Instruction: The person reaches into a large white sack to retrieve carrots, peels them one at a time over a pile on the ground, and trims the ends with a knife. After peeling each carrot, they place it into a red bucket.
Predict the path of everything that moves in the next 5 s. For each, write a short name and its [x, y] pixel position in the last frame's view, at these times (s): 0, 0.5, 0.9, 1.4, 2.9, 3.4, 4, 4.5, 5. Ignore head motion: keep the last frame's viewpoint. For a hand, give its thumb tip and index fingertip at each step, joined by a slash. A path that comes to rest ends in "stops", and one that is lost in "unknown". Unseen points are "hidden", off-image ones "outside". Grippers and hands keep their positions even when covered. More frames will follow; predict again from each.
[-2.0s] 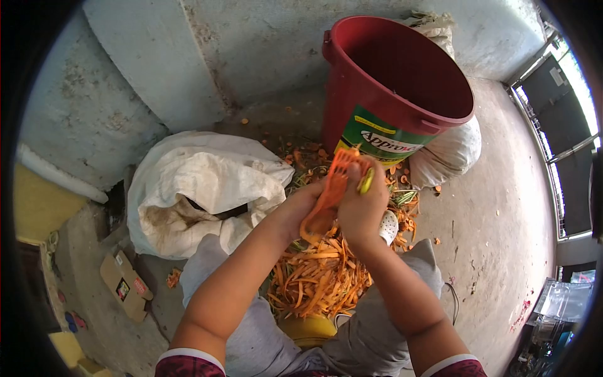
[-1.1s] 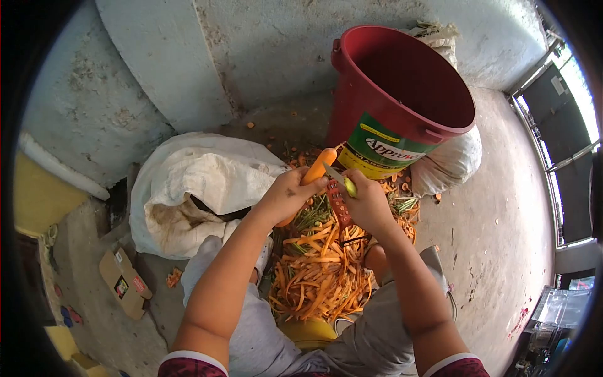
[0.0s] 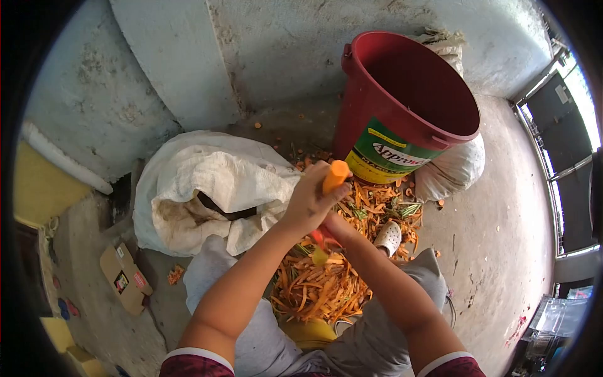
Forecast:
carrot: [332, 181] [319, 180] [310, 177] [321, 185] hidden hidden hidden hidden hidden
orange plastic peeler: [318, 238] [342, 202] [335, 211] [342, 219] [379, 156] [357, 176] [354, 182] [344, 174] [336, 175]
yellow-handled knife: [318, 251] [361, 171] [341, 189] [350, 192] [411, 142] [385, 149] [381, 166] [370, 160] [357, 165]
left hand: [348, 188]/[344, 177] [323, 198]/[318, 183] [311, 193]/[308, 183] [326, 205]/[323, 191] [213, 206]/[219, 208] [198, 207]/[194, 195] [194, 209]/[188, 198] stops
right hand: [309, 209]/[302, 202] [342, 173]/[338, 165] [335, 194]/[334, 186] [342, 196]/[340, 184] [393, 135]/[381, 133] [362, 151]/[361, 158] [358, 165]/[360, 166] [348, 160]/[352, 159] [338, 164]/[343, 162]

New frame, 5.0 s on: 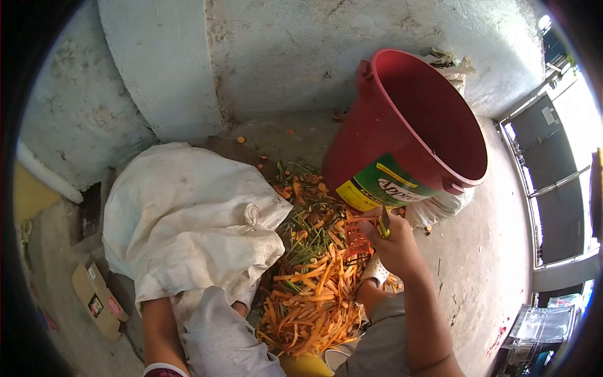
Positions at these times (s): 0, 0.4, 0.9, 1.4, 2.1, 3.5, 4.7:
long carrot with green stem: hidden hidden hidden [214, 359] [374, 269] [360, 269] [352, 249]
orange plastic peeler: [358, 237] [357, 240] [365, 252] [383, 262] [421, 242] [436, 217] [386, 266]
yellow-handled knife: [384, 226] [379, 231] [382, 239] [398, 244] [457, 219] [468, 222] [421, 255]
large white sack: [191, 221] [192, 221] [199, 239] stops
left hand: [173, 239]/[163, 224] [171, 239]/[161, 223] [190, 338]/[176, 317] unknown
right hand: [362, 225]/[365, 219] [360, 231]/[362, 224] [373, 245]/[373, 231] [392, 250]/[390, 238] [441, 216]/[430, 218] [461, 207]/[451, 203] [413, 238]/[412, 232]

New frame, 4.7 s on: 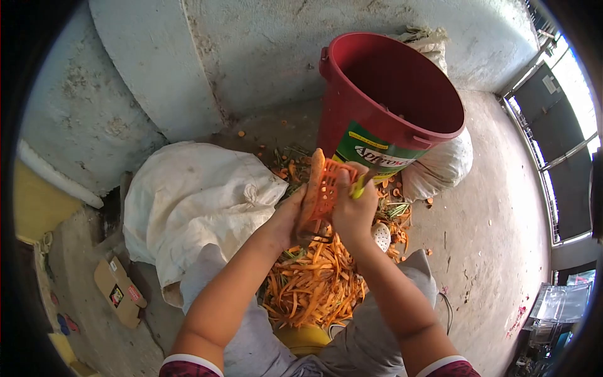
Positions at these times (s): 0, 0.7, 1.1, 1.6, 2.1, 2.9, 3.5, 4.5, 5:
long carrot with green stem: [311, 195] [325, 220] [315, 196] [341, 242] [316, 194] [319, 217] [323, 191] [323, 195] [332, 222]
orange plastic peeler: [325, 196] [397, 161] [318, 198] [419, 163] [319, 200] [374, 170] [320, 197] [320, 198] [418, 160]
yellow-handled knife: [359, 187] [431, 162] [352, 189] [450, 163] [353, 190] [410, 165] [349, 185] [353, 186] [447, 162]
left hand: [306, 183]/[326, 195] [319, 206]/[334, 223] [313, 191]/[330, 196] [332, 226]/[344, 240] [314, 183]/[330, 190] [314, 202]/[327, 217] [316, 187]/[332, 194] [317, 184]/[334, 191] [328, 203]/[340, 221]
right hand: [344, 170]/[346, 167] [418, 147]/[409, 148] [334, 172]/[338, 170] [441, 150]/[437, 149] [335, 175]/[340, 169] [393, 153]/[387, 154] [335, 172]/[339, 172] [336, 173]/[339, 170] [443, 146]/[442, 148]

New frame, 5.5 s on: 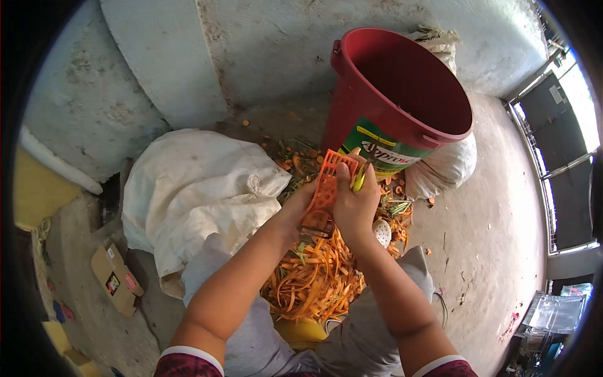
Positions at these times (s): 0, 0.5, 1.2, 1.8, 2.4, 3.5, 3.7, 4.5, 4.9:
long carrot with green stem: [330, 194] [334, 215] [326, 191] [337, 221] [332, 182] [325, 179] [328, 183] [316, 180] [318, 184]
orange plastic peeler: [327, 188] [357, 176] [324, 191] [424, 159] [355, 204] [356, 183] [342, 196] [335, 212] [336, 214]
yellow-handled knife: [360, 177] [390, 172] [356, 184] [454, 162] [367, 180] [383, 163] [366, 166] [343, 187] [345, 189]
left hand: [325, 176]/[339, 187] [338, 188]/[353, 203] [323, 174]/[340, 188] [338, 200]/[343, 220] [339, 196]/[331, 191] [301, 178]/[313, 169] [322, 210]/[319, 196] [316, 200]/[308, 193] [318, 202]/[315, 192]
right hand: [341, 165]/[349, 161] [379, 156]/[386, 152] [343, 172]/[351, 162] [441, 147]/[440, 149] [356, 178]/[358, 169] [361, 159]/[354, 154] [349, 168]/[345, 162] [333, 188]/[338, 182] [336, 188]/[341, 184]

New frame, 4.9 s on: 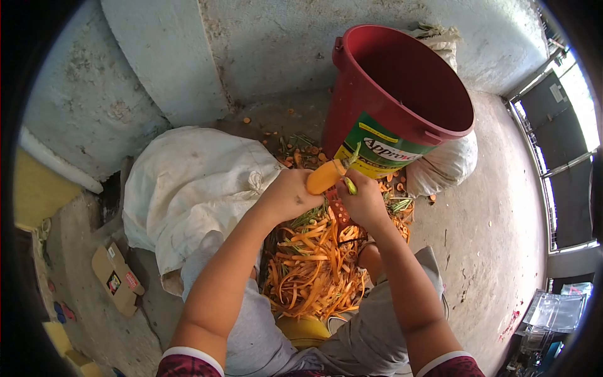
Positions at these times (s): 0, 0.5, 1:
long carrot with green stem: [321, 179] [303, 200] [299, 200]
left hand: [322, 198]/[318, 187] [307, 209]/[305, 197] [289, 199]/[292, 182]
right hand: [339, 183]/[344, 180] [333, 193]/[337, 197] [326, 189]/[324, 192]

